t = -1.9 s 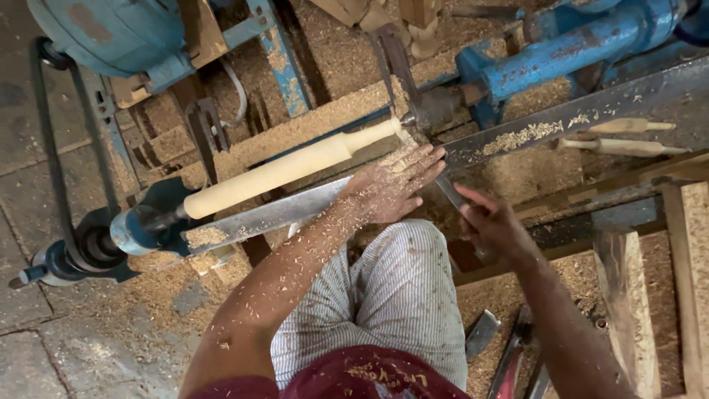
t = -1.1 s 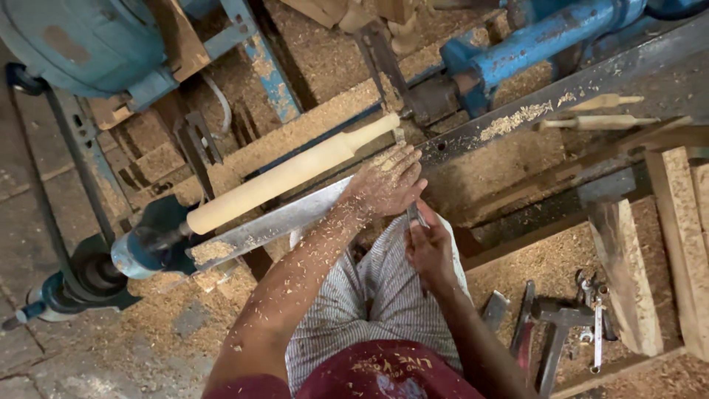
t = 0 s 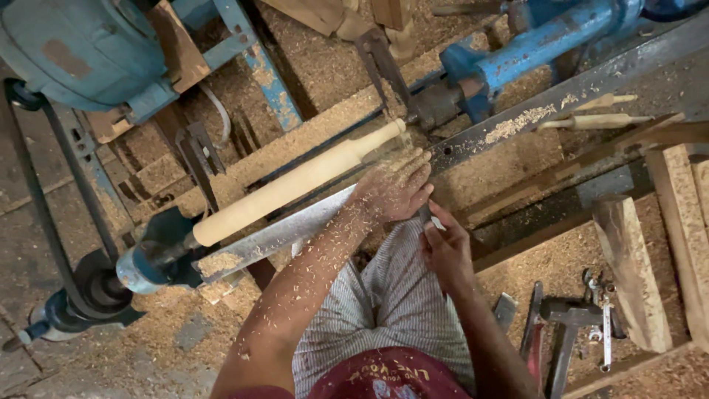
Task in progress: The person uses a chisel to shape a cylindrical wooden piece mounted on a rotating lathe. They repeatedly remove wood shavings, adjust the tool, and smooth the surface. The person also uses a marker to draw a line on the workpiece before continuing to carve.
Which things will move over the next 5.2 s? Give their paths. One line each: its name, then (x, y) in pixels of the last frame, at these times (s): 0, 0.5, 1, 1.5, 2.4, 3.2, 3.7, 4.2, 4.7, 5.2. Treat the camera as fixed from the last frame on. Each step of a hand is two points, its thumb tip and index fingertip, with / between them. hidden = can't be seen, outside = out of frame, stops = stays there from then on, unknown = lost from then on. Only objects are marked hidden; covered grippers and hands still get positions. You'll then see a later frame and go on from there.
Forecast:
flat steel chisel: (425, 213) (439, 195) (449, 179) (462, 169) (451, 179) (430, 200) (412, 214) (444, 188) (439, 189) (434, 200)
left hand: (429, 187)/(425, 165) (427, 192)/(429, 157) (427, 197)/(440, 154) (427, 197)/(443, 153) (431, 199)/(444, 155) (432, 187)/(426, 159) (427, 179)/(422, 159) (430, 198)/(437, 159) (429, 194)/(431, 159) (432, 189)/(428, 160)
right hand: (428, 224)/(428, 203) (452, 216)/(446, 196) (473, 208)/(463, 184) (488, 186)/(473, 169) (474, 196)/(462, 179) (437, 227)/(436, 198) (404, 228)/(411, 204) (456, 206)/(450, 187) (449, 211)/(445, 192) (440, 215)/(439, 193)

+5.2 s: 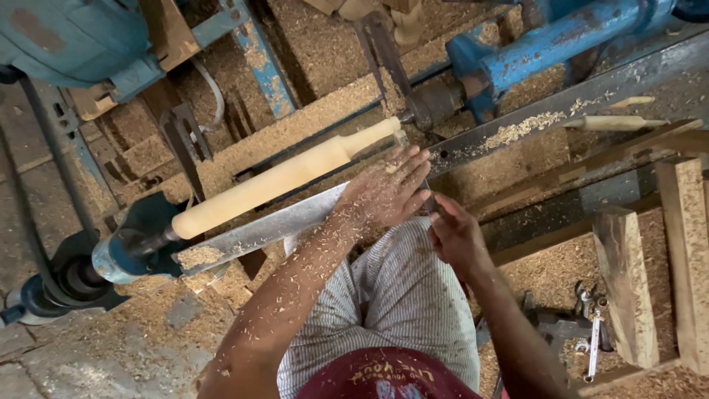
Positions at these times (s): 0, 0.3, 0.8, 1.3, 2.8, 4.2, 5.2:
flat steel chisel: (429, 204) (424, 209) (415, 215) (415, 215) (435, 192) (450, 175) (433, 200)
left hand: (427, 194)/(424, 162) (424, 193)/(418, 164) (422, 193)/(416, 164) (424, 195)/(417, 164) (423, 203)/(427, 158) (423, 201)/(441, 152) (434, 189)/(428, 150)
right hand: (435, 219)/(436, 196) (424, 221)/(424, 198) (415, 223)/(417, 200) (414, 224)/(417, 198) (447, 216)/(443, 197) (469, 190)/(462, 180) (428, 208)/(424, 196)

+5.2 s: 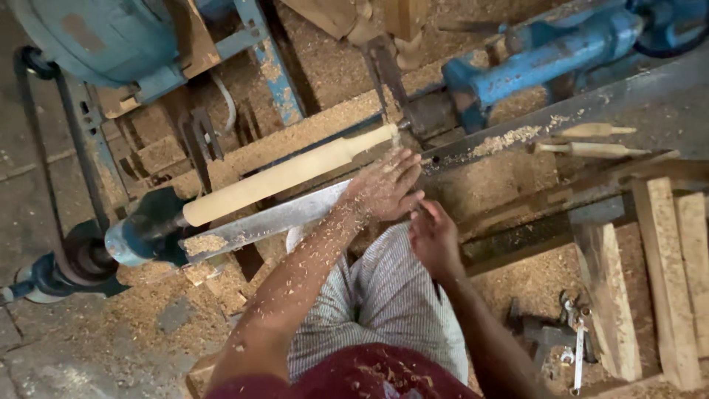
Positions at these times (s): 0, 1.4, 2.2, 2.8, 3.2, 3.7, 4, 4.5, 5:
flat steel chisel: (418, 207) (483, 272) (491, 309) stops
narrow steel gouge chisel: (500, 327) (500, 327) (500, 327) (513, 347) (522, 368) (387, 221) (395, 203) (401, 193) (404, 196)
left hand: (418, 196)/(414, 163) (305, 275)/(302, 264) (329, 270)/(330, 259) (346, 278)/(343, 270) (325, 269)/(324, 262) (380, 196)/(406, 175) (385, 183)/(405, 155) (389, 188)/(400, 157) (389, 184)/(399, 156)
right hand: (413, 213)/(410, 204) (483, 310)/(493, 304) (475, 357)/(480, 356) (477, 340)/(502, 333) (500, 349)/(522, 331) (407, 234)/(397, 227) (412, 230)/(411, 209) (415, 228)/(414, 204) (418, 227)/(414, 208)

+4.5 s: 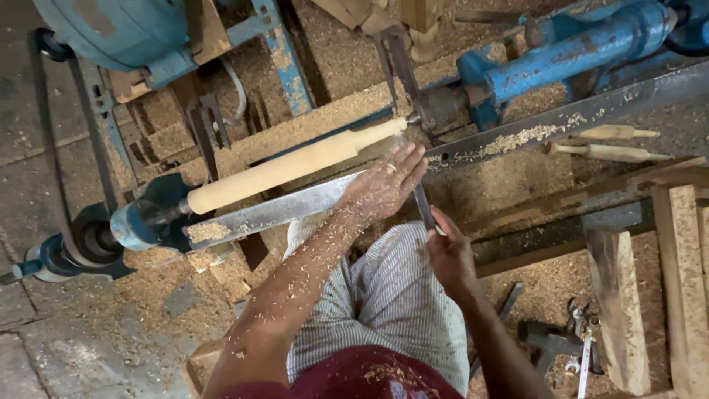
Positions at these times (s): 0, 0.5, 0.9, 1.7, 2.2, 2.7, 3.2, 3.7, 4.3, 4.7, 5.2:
narrow steel gouge chisel: (423, 204) (431, 212) (424, 226) (431, 221) (410, 236) (408, 238) (403, 213) (402, 50) (386, 101) (381, 153) (361, 208)
right hand: (430, 233)/(430, 208) (433, 233)/(430, 212) (426, 232)/(426, 209) (449, 226)/(445, 204) (426, 234)/(426, 213) (420, 232)/(422, 209) (437, 230)/(433, 208) (435, 229)/(434, 208) (433, 234)/(433, 211) (442, 232)/(437, 210) (418, 240)/(418, 217)

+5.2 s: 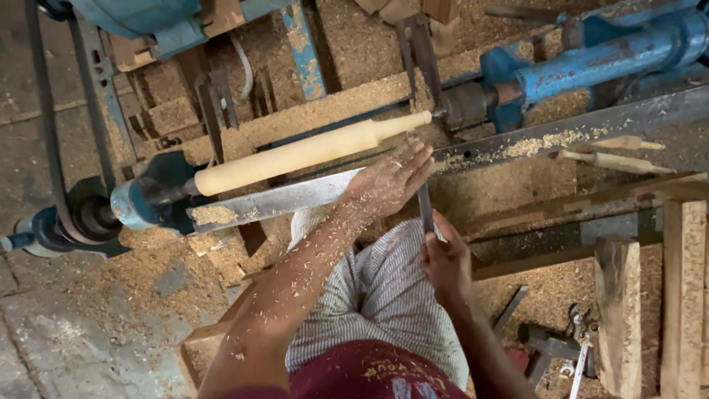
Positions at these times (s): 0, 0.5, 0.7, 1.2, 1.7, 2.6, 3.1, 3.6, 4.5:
narrow steel gouge chisel: (425, 206) (433, 202) (438, 196) (439, 195) (436, 199) (434, 199) (432, 200) (431, 200) (424, 207)
left hand: (412, 188)/(429, 160) (408, 187)/(425, 161) (407, 188)/(422, 160) (411, 193)/(416, 161) stops
right hand: (429, 238)/(430, 214) (443, 232)/(441, 207) (456, 228)/(452, 203) (464, 219)/(454, 196) (456, 224)/(449, 202) (455, 227)/(448, 204) (453, 227)/(447, 203) (450, 227)/(443, 204) (432, 229)/(430, 205)

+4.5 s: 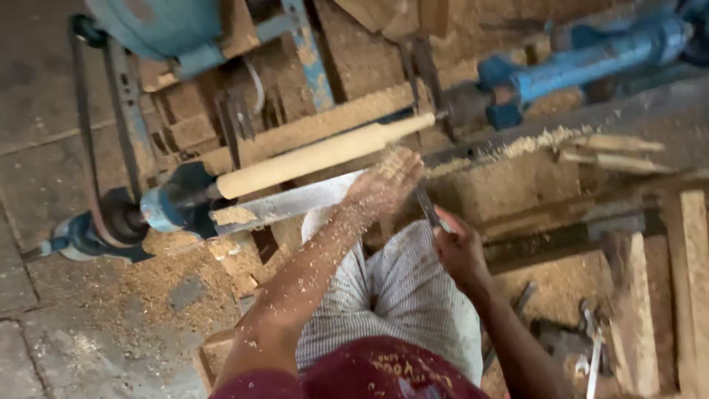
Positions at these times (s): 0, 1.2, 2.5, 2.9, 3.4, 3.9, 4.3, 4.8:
narrow steel gouge chisel: (427, 205) (421, 204) (438, 193) (445, 184) (448, 179) (450, 177) (449, 179) (445, 184)
left hand: (404, 185)/(417, 164) (404, 180)/(423, 158) (414, 186)/(423, 159) (415, 185)/(424, 156) (418, 185)/(422, 150) stops
right hand: (436, 226)/(432, 204) (424, 229)/(427, 208) (460, 222)/(452, 200) (473, 208)/(462, 190) (475, 197)/(462, 179) (477, 193)/(464, 177) (474, 199)/(459, 178) (467, 204)/(456, 186)

